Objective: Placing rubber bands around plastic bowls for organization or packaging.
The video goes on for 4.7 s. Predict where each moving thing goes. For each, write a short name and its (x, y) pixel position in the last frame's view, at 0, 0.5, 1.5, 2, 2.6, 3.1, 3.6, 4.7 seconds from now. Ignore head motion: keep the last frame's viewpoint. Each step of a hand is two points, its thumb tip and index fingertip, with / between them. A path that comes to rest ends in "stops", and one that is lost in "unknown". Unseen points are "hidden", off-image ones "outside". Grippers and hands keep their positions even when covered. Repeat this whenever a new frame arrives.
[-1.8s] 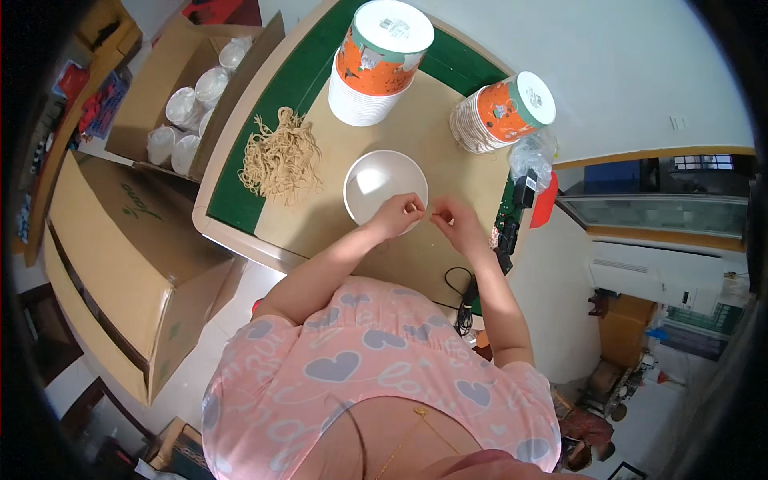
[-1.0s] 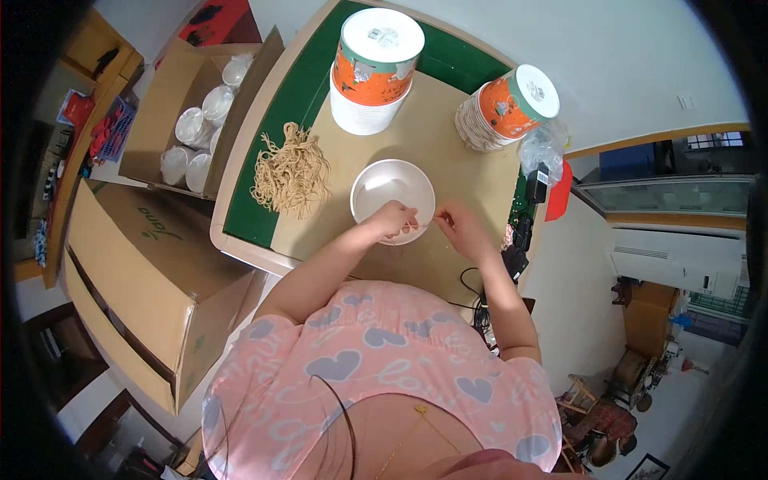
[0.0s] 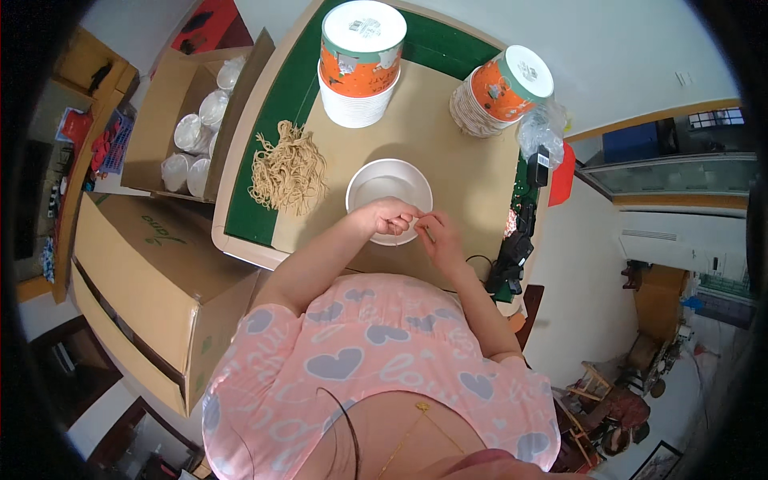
white paper bowl: (389, 202) (375, 200) (365, 198) (360, 197) (355, 192) (360, 196) (366, 190) (368, 190)
piece of tan twine: (416, 218) (417, 222) (404, 211) (402, 209) (384, 206) (389, 207) (388, 211) (388, 204)
left hand: (420, 215)/(411, 216) (412, 223)/(414, 221) (401, 214)/(399, 210) (397, 211)/(397, 209) (377, 204)/(378, 203) (383, 211)/(384, 204) (384, 212)/(385, 206) (382, 203)/(380, 200)
right hand: (419, 229)/(422, 224) (423, 215)/(420, 218) (408, 214)/(404, 214) (404, 214)/(403, 211) (388, 211)/(391, 206) (395, 215)/(397, 196) (393, 216)/(395, 211) (391, 212)/(394, 208)

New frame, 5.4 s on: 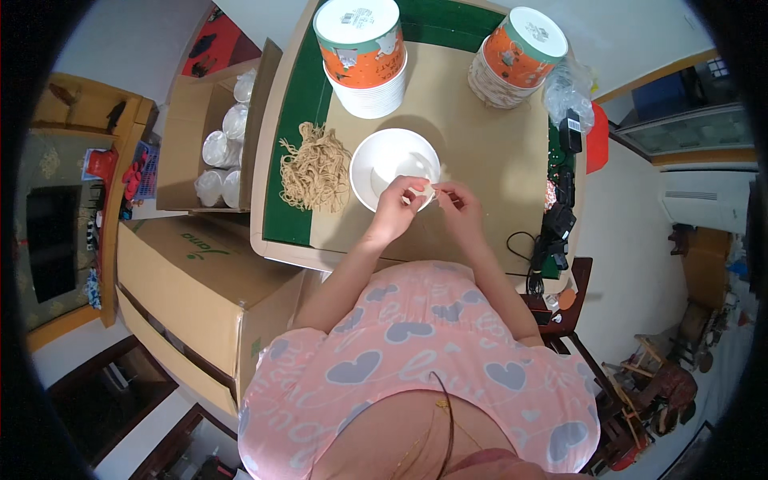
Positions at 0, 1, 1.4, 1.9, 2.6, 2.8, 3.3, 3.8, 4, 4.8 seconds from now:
white paper bowl: (395, 173) (414, 187) (391, 181) (421, 208) (425, 207) (427, 208) (431, 212) (450, 215) (451, 226) (439, 174)
piece of tan twine: (432, 188) (469, 190) (472, 174) (475, 164) (475, 167) (475, 168) (485, 156) (478, 155) (479, 153) (474, 144)
left hand: (425, 194)/(425, 189) (465, 188)/(461, 186) (451, 178)/(449, 170) (453, 176)/(453, 171) (464, 175)/(461, 172) (460, 175)/(457, 173) (456, 181)/(458, 178) (456, 180)/(457, 173) (462, 177)/(463, 171) (427, 137)/(426, 132)
right hand: (437, 194)/(436, 188) (469, 190)/(465, 189) (496, 180)/(500, 180) (499, 166)/(503, 164) (489, 165)/(494, 161) (490, 165)/(494, 161) (509, 138)/(515, 136) (499, 143)/(504, 139) (496, 141)/(500, 138) (525, 159)/(529, 156)

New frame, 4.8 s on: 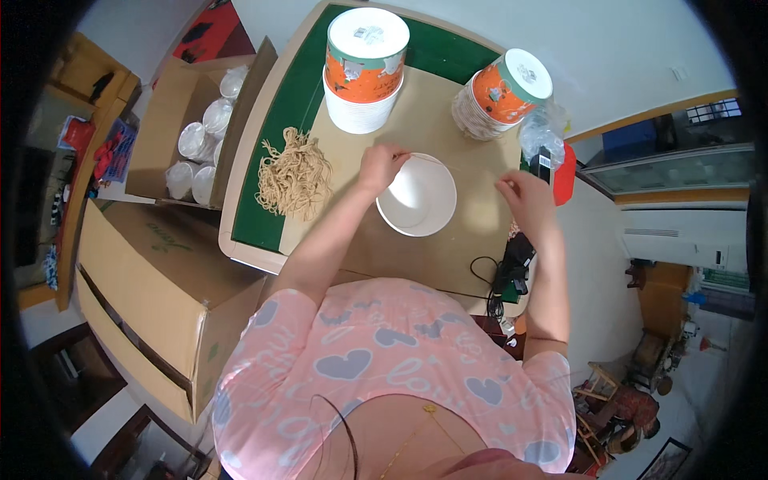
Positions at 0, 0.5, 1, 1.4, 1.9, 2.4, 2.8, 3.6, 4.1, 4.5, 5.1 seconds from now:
white paper bowl: (415, 193) (412, 191) (424, 186) (434, 189) (434, 189) (434, 189) (434, 189) (434, 189) (410, 215) (405, 190) (405, 190)
piece of tan twine: (454, 169) (454, 223) (412, 195) (413, 198) (413, 192) (409, 190) (401, 202) (393, 234) (390, 254) (377, 244) (389, 209)
left hand: (408, 158)/(406, 153) (400, 154)/(401, 149) (406, 152)/(408, 147) (395, 160)/(403, 143) (411, 171)/(413, 168) (405, 237)/(412, 230) (404, 239)/(411, 231) (407, 265)/(412, 260) (395, 285)/(391, 283) (361, 248)/(364, 241) (428, 254)/(440, 243)
right hand: (502, 186)/(505, 184) (517, 321)/(523, 315) (441, 248)/(443, 258) (416, 234)/(408, 235) (411, 219)/(402, 219) (424, 221)/(417, 222) (420, 238)/(413, 241) (425, 244)/(413, 248) (469, 228)/(457, 229) (445, 234)/(434, 238) (434, 254)/(422, 257)

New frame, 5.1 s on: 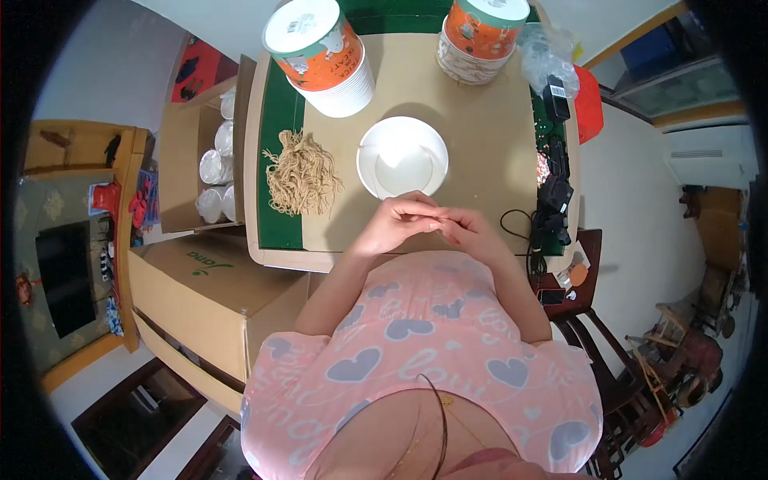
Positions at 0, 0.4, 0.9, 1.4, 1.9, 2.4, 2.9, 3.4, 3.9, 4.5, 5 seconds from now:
white paper bowl: (402, 160) (402, 160) (402, 160) (402, 160) (402, 160) (402, 160) (402, 160) (401, 159) (404, 142) stops
piece of tan twine: (382, 186) (380, 184) (377, 189) (378, 188) (380, 189) (382, 191) (380, 188) (373, 176) (414, 138) stops
left hand: (434, 224)/(444, 210) (435, 198)/(432, 198) (442, 183)/(438, 185) (444, 180)/(440, 187) (446, 185)/(443, 186) (439, 179)/(438, 176) (441, 178)/(440, 176) (431, 176)/(430, 173) (424, 213)/(412, 187) (440, 197)/(437, 190) (423, 184)/(422, 182)
right hand: (441, 222)/(430, 228) (443, 209)/(443, 202) (451, 191)/(448, 189) (455, 190)/(454, 187) (455, 186)/(455, 185) (461, 182)/(460, 182) (458, 178)/(455, 176) (443, 169)/(445, 166) (430, 168)/(432, 166) (428, 172)/(430, 169) (422, 168)/(424, 165)

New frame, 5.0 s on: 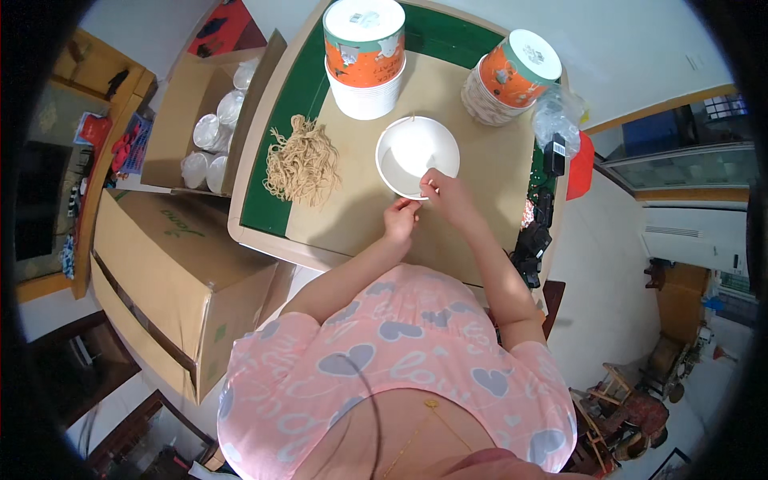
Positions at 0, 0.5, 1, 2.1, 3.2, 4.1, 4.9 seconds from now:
white paper bowl: (418, 157) (415, 161) (400, 207) (395, 194) stops
piece of tan twine: (422, 155) (424, 159) (402, 200) (396, 192) (423, 209) (415, 210) (428, 204)
left hand: (419, 202)/(418, 200) (420, 222)/(423, 216) (371, 194)/(355, 196) (378, 186)/(379, 174) (432, 214)/(427, 214) (408, 215)/(419, 216) (425, 203)/(425, 206)
right hand: (425, 187)/(427, 185) (428, 191)/(429, 191) (428, 203)/(430, 204) (424, 208)/(425, 205) (442, 208)/(444, 208) (435, 206)/(437, 204) (432, 209)/(434, 208)

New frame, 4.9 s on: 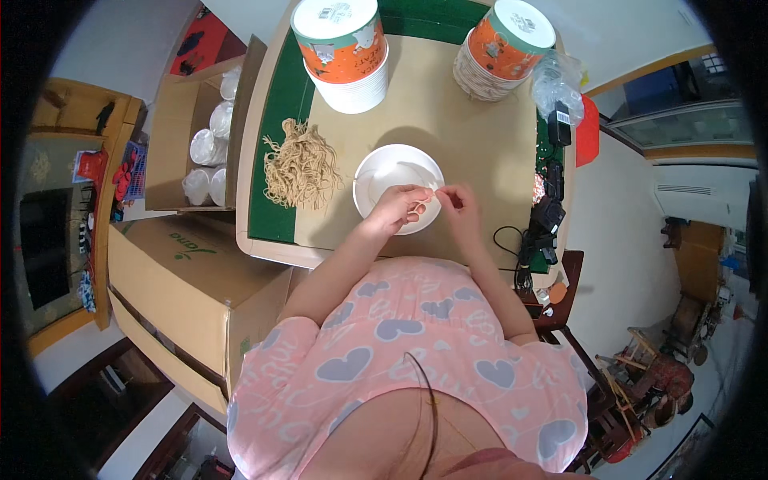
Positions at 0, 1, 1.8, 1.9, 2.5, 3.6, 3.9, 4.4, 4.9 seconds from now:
white paper bowl: (398, 188) (398, 189) (397, 187) (397, 187) (393, 191) (396, 192) (398, 193) (398, 221) (408, 231)
piece of tan twine: (432, 193) (432, 193) (433, 195) (434, 196) (420, 200) (419, 202) (421, 209) (434, 220) (431, 207)
left hand: (429, 193)/(430, 195) (428, 196)/(428, 195) (426, 200)/(429, 197) (427, 199)/(429, 196) (415, 205)/(416, 203) (408, 208)/(405, 204) (416, 214)/(416, 215) (431, 235)/(424, 239) (423, 218)/(424, 218)

